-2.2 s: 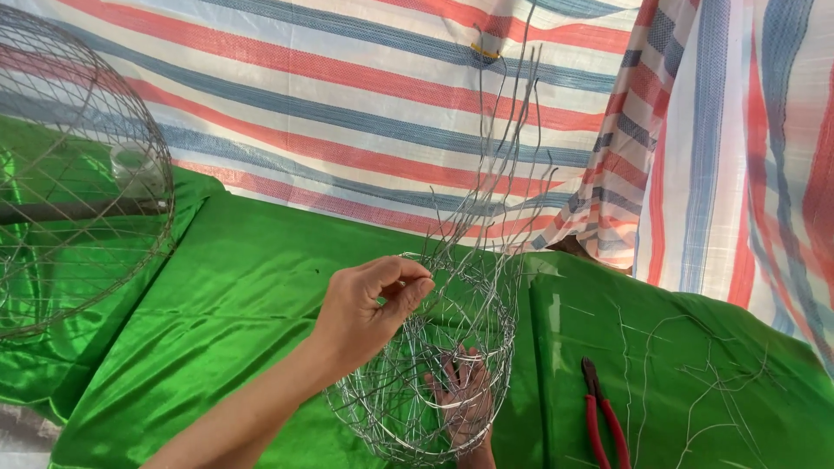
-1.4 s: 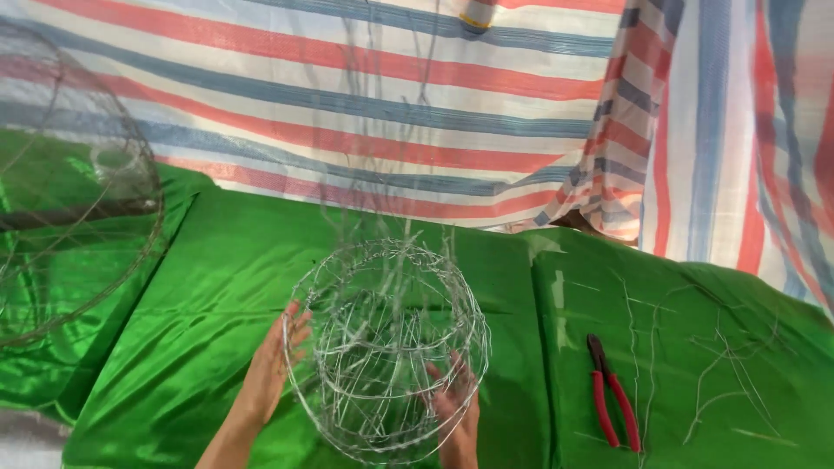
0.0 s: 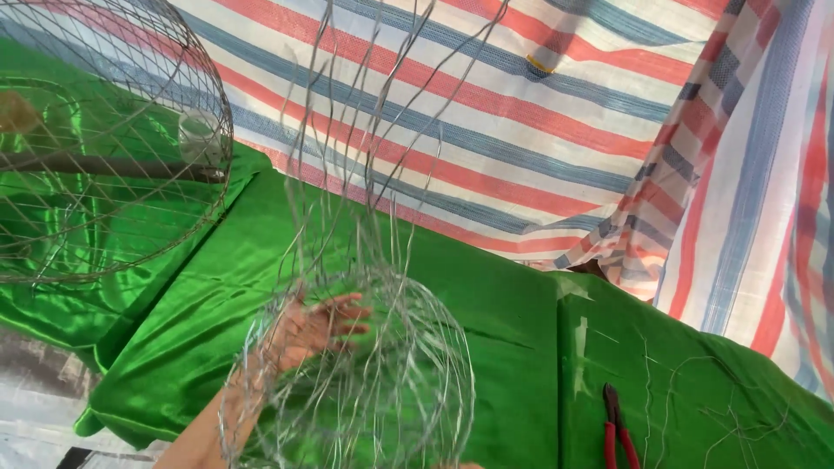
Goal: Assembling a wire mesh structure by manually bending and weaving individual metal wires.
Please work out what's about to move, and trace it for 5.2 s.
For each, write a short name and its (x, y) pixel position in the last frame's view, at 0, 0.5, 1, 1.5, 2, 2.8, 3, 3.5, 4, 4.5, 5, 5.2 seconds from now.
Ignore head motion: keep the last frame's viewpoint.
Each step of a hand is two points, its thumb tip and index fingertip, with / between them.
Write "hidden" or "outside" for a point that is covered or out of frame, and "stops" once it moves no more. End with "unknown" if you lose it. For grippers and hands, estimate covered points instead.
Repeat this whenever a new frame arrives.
small silver wire basket frame: (354, 378) (383, 406) (388, 409) (394, 400) (386, 392) (415, 336) (413, 329) (398, 358) (397, 352) (400, 353) (399, 351) (407, 351)
left hand: (301, 280)/(356, 297) (350, 300)/(400, 329) (361, 306)/(407, 335) (375, 305)/(408, 321) (285, 334)/(313, 316) (346, 278)/(357, 253) (342, 257)/(365, 250) (299, 236)/(342, 197) (379, 378)/(381, 255) (398, 381)/(389, 270) (399, 358)/(387, 267) (384, 376)/(352, 271)

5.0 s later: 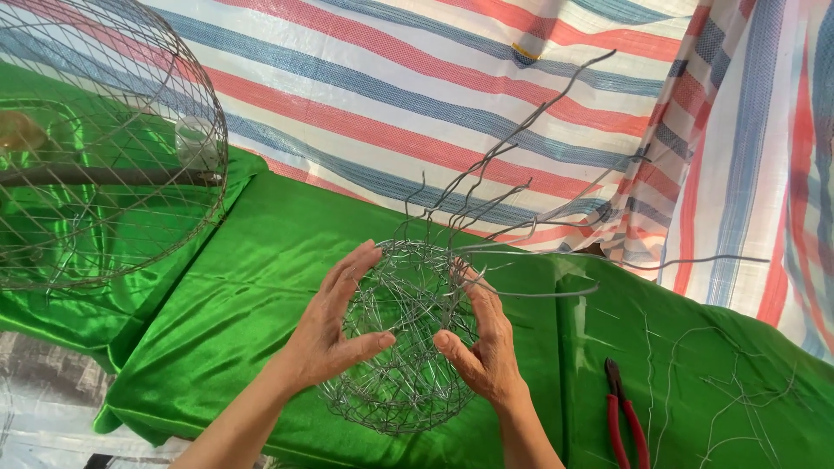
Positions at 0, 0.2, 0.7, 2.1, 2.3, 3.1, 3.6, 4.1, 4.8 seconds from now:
small silver wire basket frame: (399, 336) (407, 335) (403, 328) (397, 315) (398, 315) (416, 306) (403, 315) (411, 303) (422, 309)
left hand: (397, 340)/(379, 253) (383, 358)/(345, 259) (365, 356)/(350, 288) (333, 291)/(339, 238) (334, 293)/(332, 245) (330, 304)/(339, 278) (323, 324)/(330, 280) (330, 316)/(334, 260) (341, 314)/(344, 262)
right hand: (433, 335)/(454, 277) (456, 328)/(472, 270) (481, 302)/(471, 273) (440, 328)/(461, 286) (441, 327)/(459, 287) (442, 333)/(444, 309) (414, 337)/(421, 305) (431, 344)/(430, 309) (426, 340)/(427, 308)

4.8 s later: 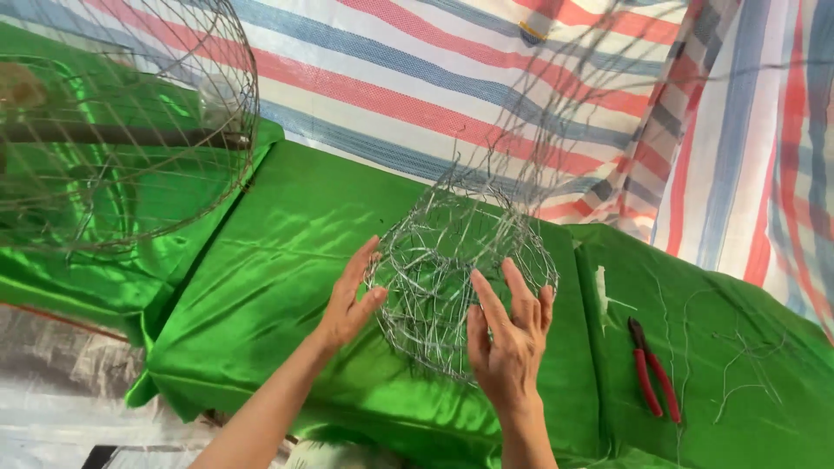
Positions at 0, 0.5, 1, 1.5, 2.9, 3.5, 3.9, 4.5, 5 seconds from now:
small silver wire basket frame: (459, 280) (476, 290) (464, 292) (460, 294) (469, 299) (467, 316) (458, 319) (450, 315) (429, 316)
left hand: (384, 288)/(378, 240) (395, 291)/(383, 246) (389, 294)/(378, 251) (385, 292)/(374, 250) (429, 325)/(398, 252) (423, 306)/(409, 244) (414, 294)/(398, 237) (366, 312)/(348, 268) (349, 249)/(366, 222)
right hand: (475, 305)/(477, 273) (479, 311)/(481, 280) (502, 297)/(524, 266) (501, 300)/(515, 268) (520, 282)/(527, 249) (503, 340)/(523, 295) (532, 300)/(535, 268) (540, 302)/(519, 280) (521, 369)/(514, 336)

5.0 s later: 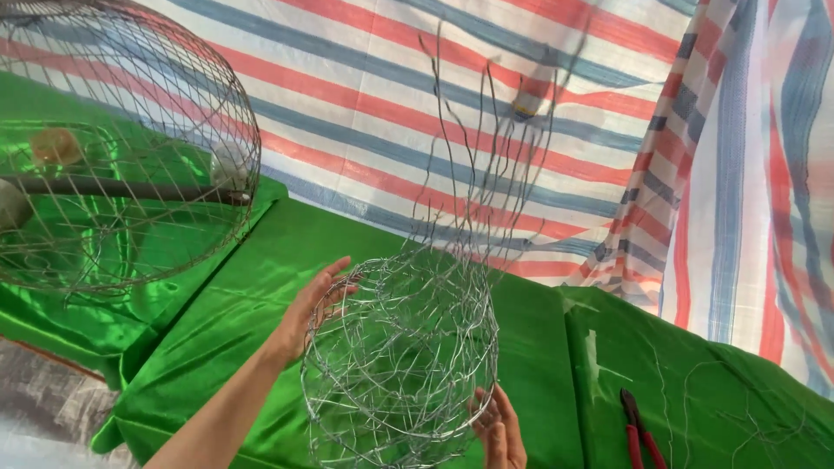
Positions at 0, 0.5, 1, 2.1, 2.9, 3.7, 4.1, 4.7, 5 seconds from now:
small silver wire basket frame: (401, 358) (408, 352) (399, 350) (398, 352) (405, 335) (416, 333) (415, 341) stops
left hand: (325, 284)/(350, 260) (377, 336)/(360, 253) (446, 367)/(407, 281) (325, 376)/(282, 317) (332, 282)/(354, 261) (413, 335)/(409, 291) (408, 330)/(409, 310) (447, 306)/(426, 251) (441, 296)/(429, 249)
right hand: (497, 425)/(494, 389) (522, 368)/(524, 329) (450, 333)/(461, 307) (506, 334)/(491, 312) (459, 414)/(486, 367) (446, 342)/(464, 310) (449, 357)/(462, 326) stops

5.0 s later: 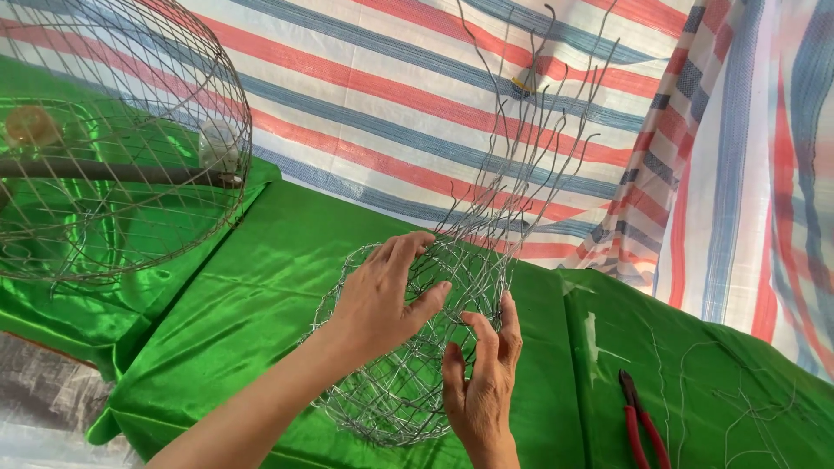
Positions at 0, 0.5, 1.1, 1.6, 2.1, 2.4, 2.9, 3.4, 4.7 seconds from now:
small silver wire basket frame: (409, 339) (409, 339) (403, 343) (407, 342) (404, 340) (401, 338) (379, 345) (402, 330) (406, 319)
left hand: (441, 288)/(427, 240) (446, 286)/(424, 245) (445, 294)/(427, 256) (326, 342)/(301, 283) (317, 302)/(336, 268) (306, 267)/(350, 256) (291, 276)/(339, 268) (313, 276)/(346, 266) (320, 277)/(348, 292)
right hand: (454, 352)/(462, 319) (456, 351)/(465, 316) (453, 354)/(462, 320) (519, 325)/(530, 292) (492, 356)/(493, 321) (465, 394)/(494, 339) (428, 383)/(466, 336) (466, 383)/(492, 342) (465, 327)/(476, 326)

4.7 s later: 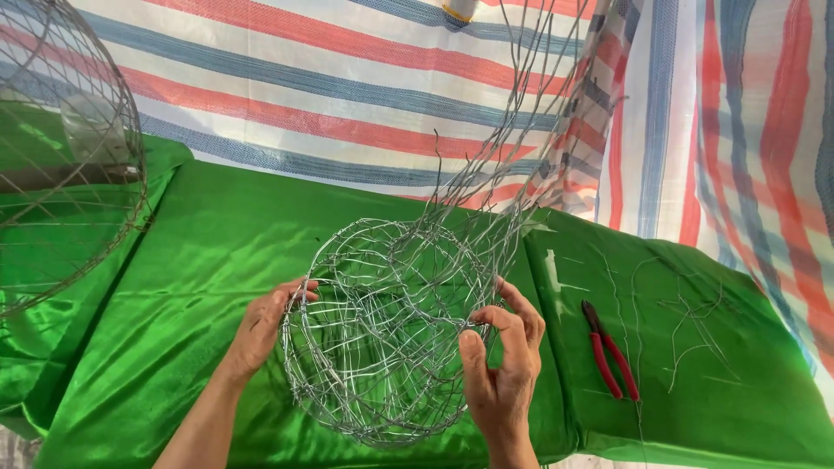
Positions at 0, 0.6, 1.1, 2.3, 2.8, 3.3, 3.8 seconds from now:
small silver wire basket frame: (388, 328) (385, 330) (386, 329) (392, 339) (410, 332) (415, 343) (406, 340)
left hand: (280, 294)/(315, 301) (281, 295)/(313, 305) (279, 295)/(313, 303) (279, 306)/(274, 322) (426, 373)/(394, 323) (402, 352)/(345, 327) (415, 355)/(352, 327)
right hand: (457, 333)/(467, 326) (477, 325)/(506, 287) (478, 320)/(489, 293) (487, 357)/(508, 297) (467, 363)/(481, 313) (424, 390)/(455, 323) (419, 397)/(444, 335)

